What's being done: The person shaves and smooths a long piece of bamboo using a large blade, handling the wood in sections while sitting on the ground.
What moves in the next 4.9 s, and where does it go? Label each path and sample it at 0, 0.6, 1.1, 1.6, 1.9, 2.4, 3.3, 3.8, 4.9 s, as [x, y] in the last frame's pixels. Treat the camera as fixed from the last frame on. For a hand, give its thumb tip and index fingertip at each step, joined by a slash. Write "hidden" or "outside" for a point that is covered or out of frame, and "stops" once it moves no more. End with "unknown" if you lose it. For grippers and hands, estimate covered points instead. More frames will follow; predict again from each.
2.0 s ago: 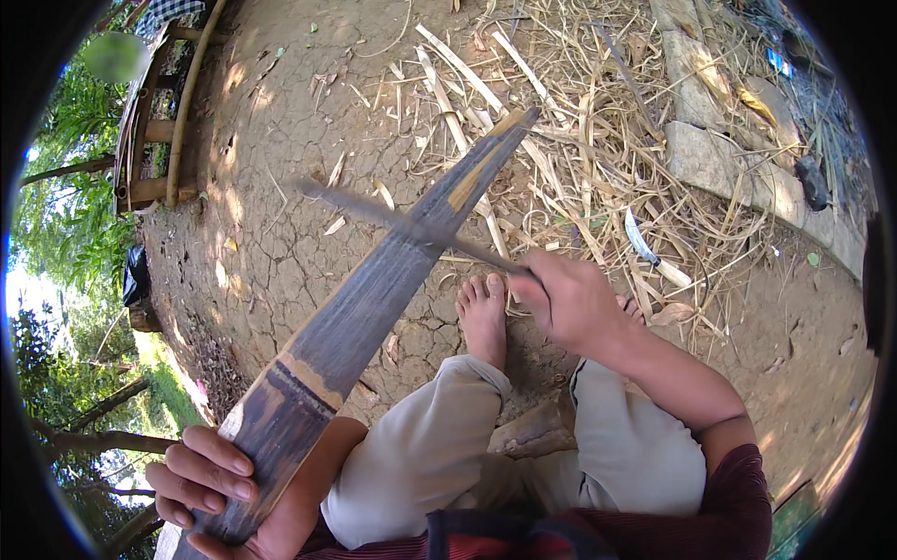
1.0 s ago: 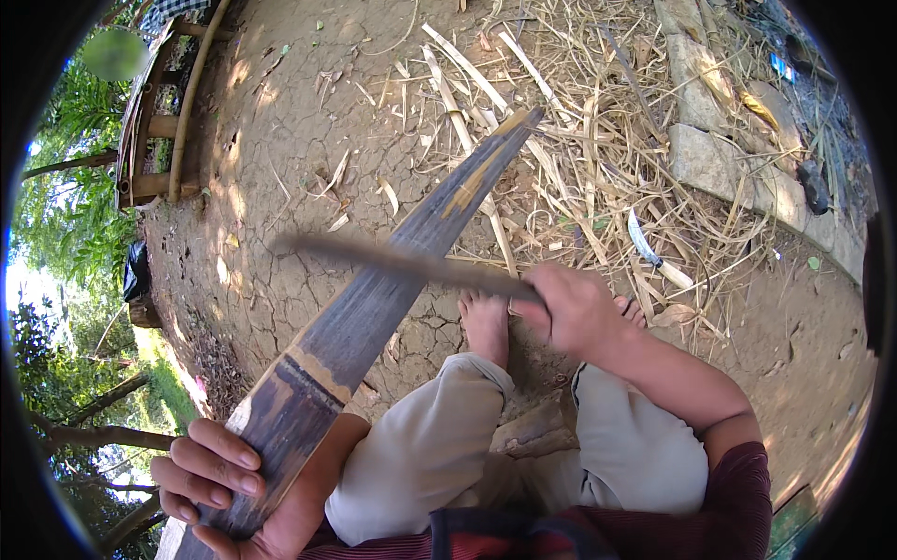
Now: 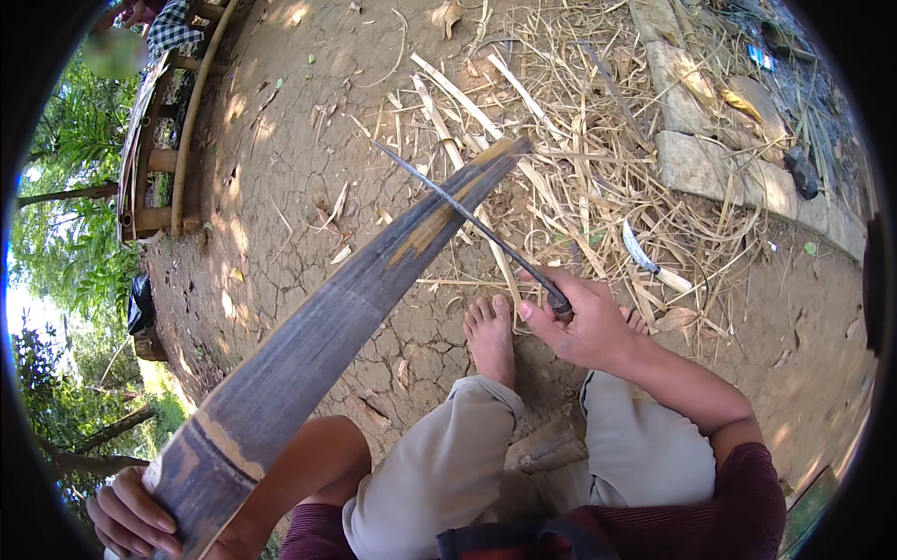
long dark bamboo strip: [329, 325] [310, 288] [322, 299] [294, 285] [309, 316] [301, 329] [303, 333] [326, 352] [370, 353]
large dark machete: [469, 217] [479, 160] [498, 140] [457, 176] [527, 161] [441, 146] [468, 210] [379, 300] [464, 219]
right hand: [527, 307]/[531, 280] [545, 256]/[545, 259] [546, 267]/[548, 280] [527, 271]/[536, 276] [556, 239]/[568, 256] [537, 287]/[542, 281] [530, 278]/[539, 279] [513, 333]/[533, 308] [534, 287]/[548, 282]

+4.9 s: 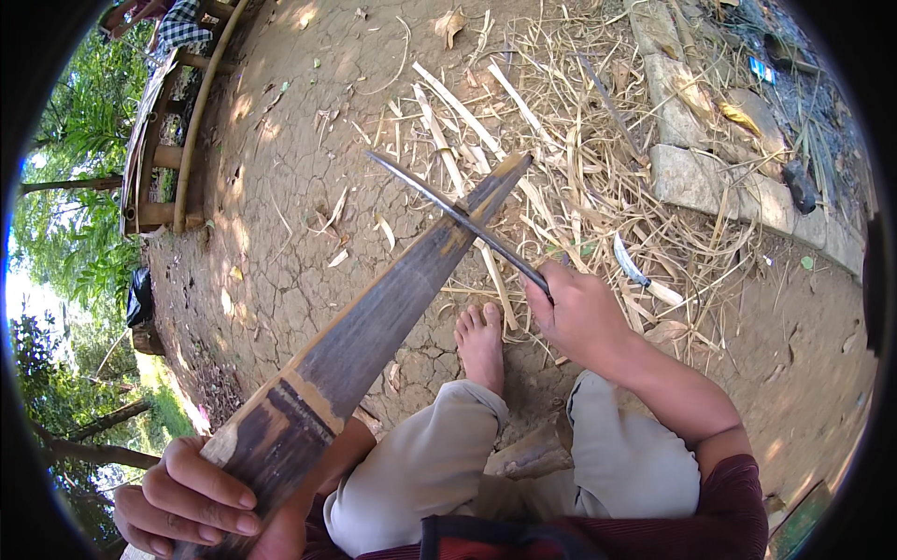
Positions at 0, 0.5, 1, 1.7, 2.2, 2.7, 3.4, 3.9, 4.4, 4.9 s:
long dark bamboo strip: [364, 336] [374, 338] [385, 336] [361, 331] [370, 339] [368, 365] [372, 326] [373, 330] [364, 334] [359, 329]
large dark machete: [465, 221] [466, 219] [474, 215] [480, 206] [482, 207] [402, 328] [495, 198] [509, 189] [520, 182] [560, 194]
left hand: outside/[173, 555] outside/[187, 551] outside outside/[173, 533] outside outside/[179, 554] outside/[173, 531] outside/[175, 536] [193, 557]/[162, 524] [188, 548]/[162, 514]
right hand: [527, 291]/[542, 287] [533, 271]/[548, 264] [533, 272]/[550, 267] [538, 262]/[552, 264] [526, 269]/[539, 261] [527, 275]/[537, 266] [542, 248]/[554, 244] [542, 245]/[553, 245] [544, 238]/[558, 239] [563, 228]/[573, 234]

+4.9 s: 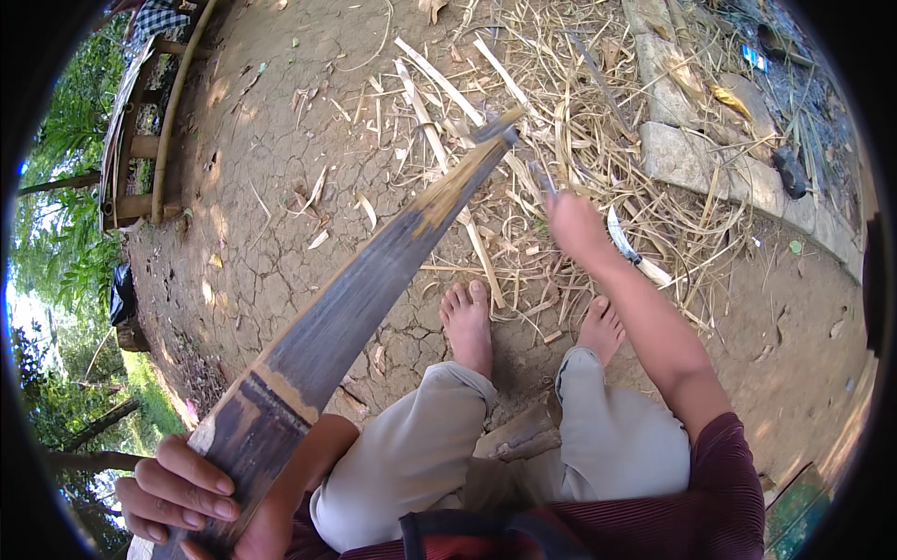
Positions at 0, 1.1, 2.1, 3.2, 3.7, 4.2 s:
long dark bamboo strip: [336, 322] [312, 315] [341, 323] [332, 311] [365, 321] [376, 321]
large dark machete: [538, 171] [421, 225] [376, 273] [381, 257] [398, 278] [497, 176]
left hand: outside/[156, 538] [176, 534]/[152, 497] outside/[167, 534] [205, 543]/[200, 520] outside/[244, 557] outside
right hand: [543, 205]/[553, 211] [496, 289]/[512, 276] [481, 295]/[492, 281] [488, 299]/[497, 280] [513, 290]/[527, 279] [549, 232]/[562, 229]

